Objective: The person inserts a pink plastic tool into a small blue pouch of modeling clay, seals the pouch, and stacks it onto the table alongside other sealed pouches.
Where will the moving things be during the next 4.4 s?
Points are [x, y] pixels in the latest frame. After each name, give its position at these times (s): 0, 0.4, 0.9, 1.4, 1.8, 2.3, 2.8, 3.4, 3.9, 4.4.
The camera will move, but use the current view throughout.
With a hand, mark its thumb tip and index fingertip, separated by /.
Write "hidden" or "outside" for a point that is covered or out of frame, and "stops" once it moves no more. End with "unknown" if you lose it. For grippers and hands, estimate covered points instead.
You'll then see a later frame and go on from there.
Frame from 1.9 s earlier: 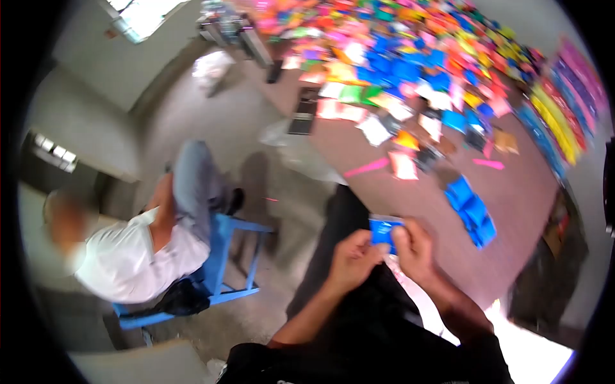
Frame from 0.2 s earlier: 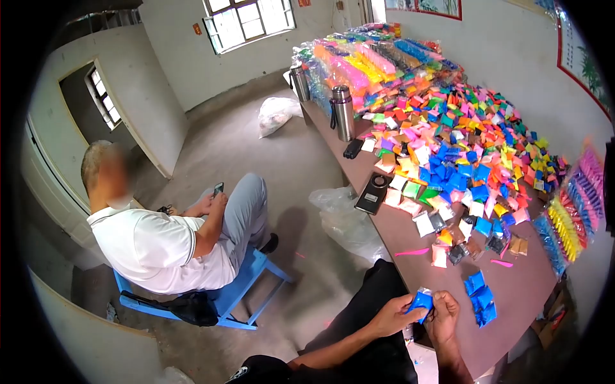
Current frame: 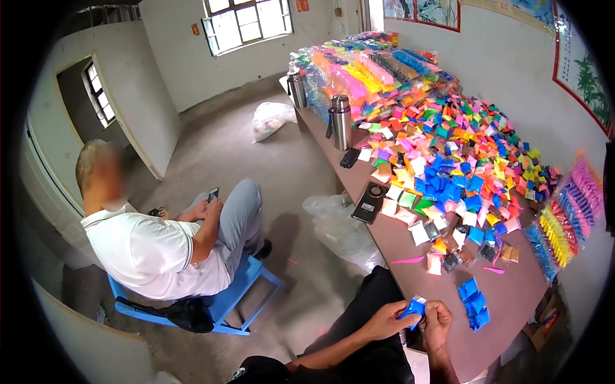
blue clay pouch: [414, 311] [403, 304] [405, 302] [406, 299] [408, 306] [421, 301] [430, 303] [432, 306] [427, 306] [415, 309]
left hand: [418, 318]/[419, 314] [320, 265]/[331, 252] unknown
right hand: [429, 305]/[425, 312] [421, 296]/[417, 302] unknown

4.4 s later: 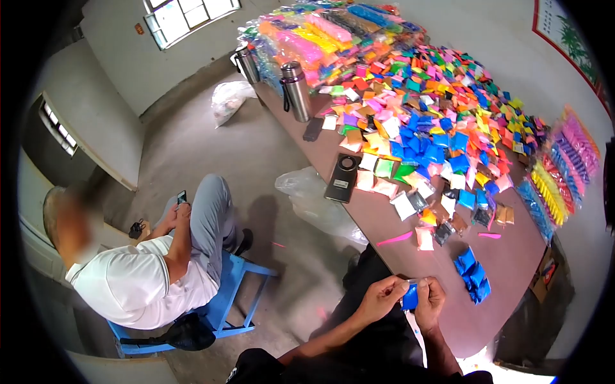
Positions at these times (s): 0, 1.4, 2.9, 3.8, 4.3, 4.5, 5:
blue clay pouch: [410, 296] [422, 275] [426, 277] [426, 271] [425, 287] [425, 289] [428, 285]
left hand: [407, 287]/[409, 289] [419, 287]/[420, 282] [425, 272]/[425, 274] [425, 277]/[424, 277] [425, 281]/[424, 282] [424, 281]/[421, 280] [395, 242]/[393, 238]
right hand: [422, 283]/[417, 286] [431, 274]/[426, 276] [431, 275]/[432, 271] [429, 275]/[429, 265] [431, 283]/[430, 276] [430, 284]/[430, 278] [434, 295]/[443, 283]

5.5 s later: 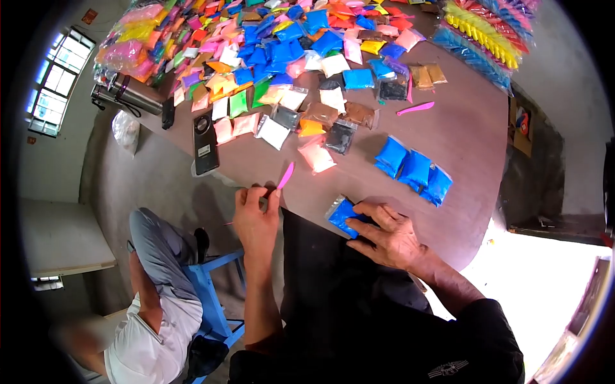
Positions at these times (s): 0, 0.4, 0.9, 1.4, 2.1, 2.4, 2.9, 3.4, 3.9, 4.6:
pink plastic tool: [283, 180] [302, 205] [319, 207] [336, 199] [318, 216] [341, 224] [330, 217] [323, 221] [317, 219] [316, 222]
left hand: [272, 194]/[267, 193] [293, 218]/[295, 212] [313, 217]/[312, 212] [328, 209]/[328, 206] [315, 223]/[312, 224] [331, 232]/[328, 230] [325, 224]/[322, 222] [323, 227]/[318, 228] [313, 230]/[309, 231] [315, 233]/[312, 233]
right hand: [357, 242]/[355, 222] [357, 244]/[358, 226] [358, 248]/[357, 226] [358, 247]/[357, 226] [362, 238]/[359, 226] [362, 237]/[361, 225] [362, 237]/[362, 225] [363, 230]/[362, 218] stops

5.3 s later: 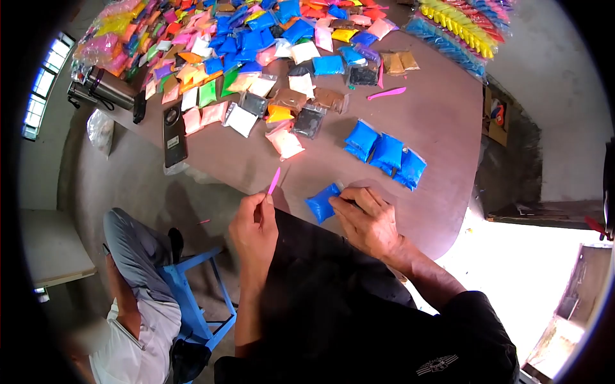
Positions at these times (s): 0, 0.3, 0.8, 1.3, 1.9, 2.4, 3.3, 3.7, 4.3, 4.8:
blue clay pouch: [324, 203] [325, 197] [339, 173] stops
pink plastic tool: [272, 185] [284, 193] [277, 197] [246, 169] [243, 162] stops
blue clay pouch: [213, 65] [213, 65] [213, 65] [213, 65] [213, 65] [216, 63] [307, 221] [275, 233] [278, 229] [282, 240]
left hand: [269, 199]/[265, 198] [278, 203]/[275, 203] [269, 210]/[265, 212] [237, 179]/[234, 176] [221, 119]/[217, 109] [217, 67]/[213, 54] [296, 231]/[295, 215] [266, 239]/[267, 236] [270, 234]/[271, 231] [270, 234]/[275, 236]
right hand: [336, 215]/[336, 203] [333, 218]/[330, 202] [345, 196]/[340, 179] [349, 201]/[346, 185] [361, 213]/[360, 200] [368, 207]/[366, 198] [323, 223]/[318, 218] [284, 238]/[282, 229] [290, 232]/[289, 218] [297, 243]/[301, 231]

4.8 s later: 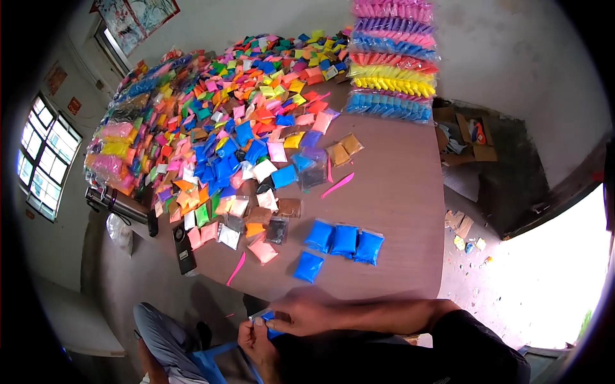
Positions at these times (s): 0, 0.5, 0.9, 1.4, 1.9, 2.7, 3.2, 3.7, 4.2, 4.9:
blue clay pouch: [268, 323] [269, 312] [270, 307] [271, 305] [272, 313] [273, 315] [272, 312] [269, 308] [271, 311] [274, 314]
left hand: [257, 319]/[262, 320] [266, 318]/[271, 319] [268, 315]/[271, 312] [271, 315]/[270, 307] [266, 316]/[266, 312] [265, 316]/[269, 316] [268, 316]/[272, 317] [271, 316]/[272, 313] [271, 317]/[272, 317] [265, 315]/[269, 318]
right hand: [272, 324]/[277, 315] [271, 314]/[268, 307] [272, 310]/[267, 301] [272, 308]/[269, 298] [271, 313]/[269, 309] [272, 310]/[272, 307] [273, 311]/[269, 302] [272, 310]/[273, 309] [273, 310]/[278, 311] [273, 311]/[271, 307]

